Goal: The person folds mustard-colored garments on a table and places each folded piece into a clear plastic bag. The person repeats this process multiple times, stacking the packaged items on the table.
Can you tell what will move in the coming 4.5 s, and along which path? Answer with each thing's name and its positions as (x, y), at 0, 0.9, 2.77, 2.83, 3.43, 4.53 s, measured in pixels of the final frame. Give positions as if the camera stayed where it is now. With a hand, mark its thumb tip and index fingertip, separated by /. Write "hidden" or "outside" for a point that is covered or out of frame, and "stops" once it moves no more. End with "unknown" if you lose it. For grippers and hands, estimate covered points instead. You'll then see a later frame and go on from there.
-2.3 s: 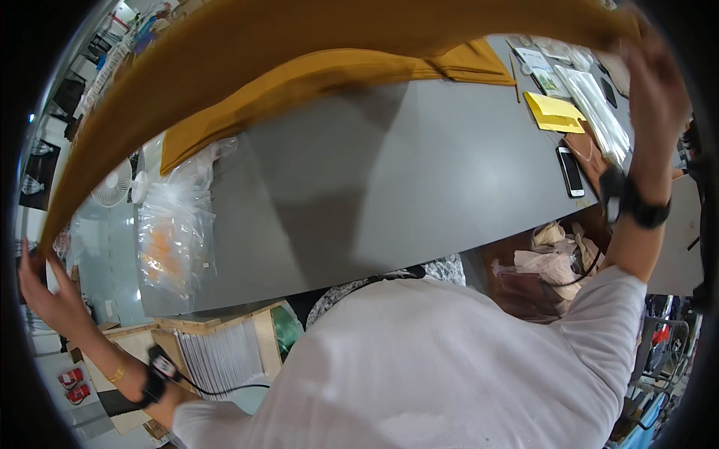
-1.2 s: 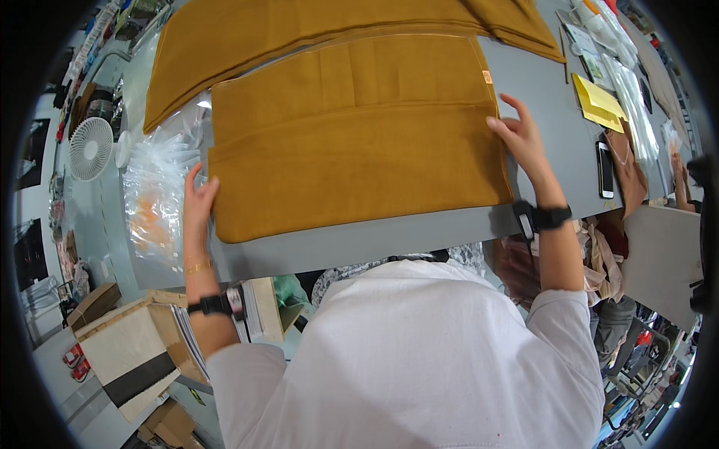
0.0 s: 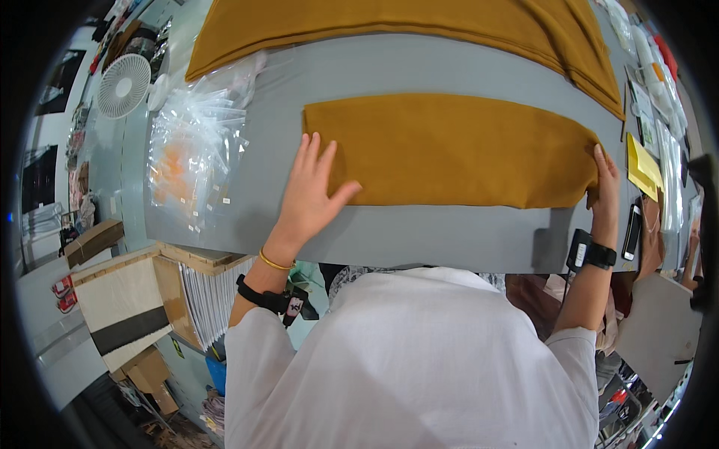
mustard-colored garment: (449, 152) (385, 137) (596, 225) (596, 225) (374, 139) (451, 152)
left hand: (352, 184)/(332, 143) (335, 163)/(338, 128) unknown
right hand: (594, 143)/(587, 139) (400, 167)/(419, 122) (529, 195)/(554, 172) (527, 192)/(551, 169) (526, 194)/(546, 167) (386, 193)/(383, 147)

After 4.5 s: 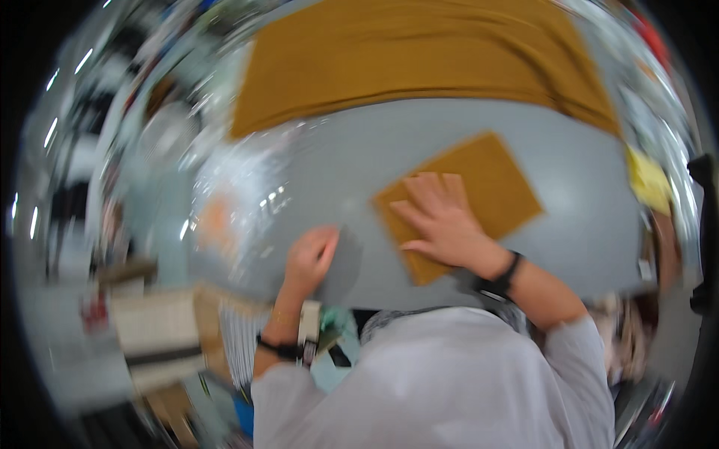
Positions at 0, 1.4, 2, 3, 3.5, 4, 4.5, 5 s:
mustard-colored garment: (461, 204) (469, 185) (469, 185) (439, 195) (462, 211) (424, 216) (412, 185) (409, 180)
clear plastic zip bag: hidden (289, 168) (419, 288) (334, 136) (361, 191) (410, 182) stops
left hand: (327, 243)/(328, 237) (286, 201)/(291, 192) (389, 242)/(390, 241) (365, 198)/(354, 170) (374, 227)/(376, 209) (378, 213)/(395, 186) (452, 298)/(457, 259) (444, 285)/(440, 248)
right hand: (407, 245)/(402, 205) (336, 229)/(337, 210) (440, 260)/(427, 253) (435, 191)/(448, 150) (444, 214)/(447, 202) (408, 221)/(411, 205) (441, 220)/(425, 200) (423, 224)/(396, 210)

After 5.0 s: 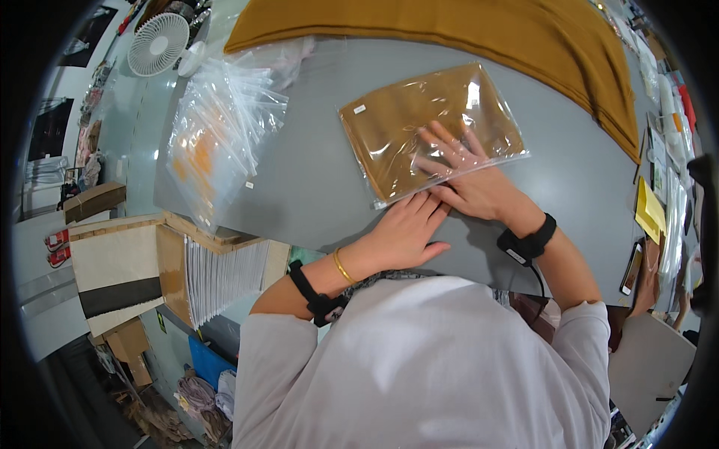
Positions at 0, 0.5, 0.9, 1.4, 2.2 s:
left hand: (443, 248)/(447, 208) (398, 165)/(413, 127) (399, 178)/(417, 135) (411, 196)/(432, 166) (394, 222)/(398, 214)
right hand: (434, 179)/(410, 156) (404, 176)/(391, 152) (423, 199)/(415, 160) (488, 176)/(492, 144) (416, 225)/(416, 212)

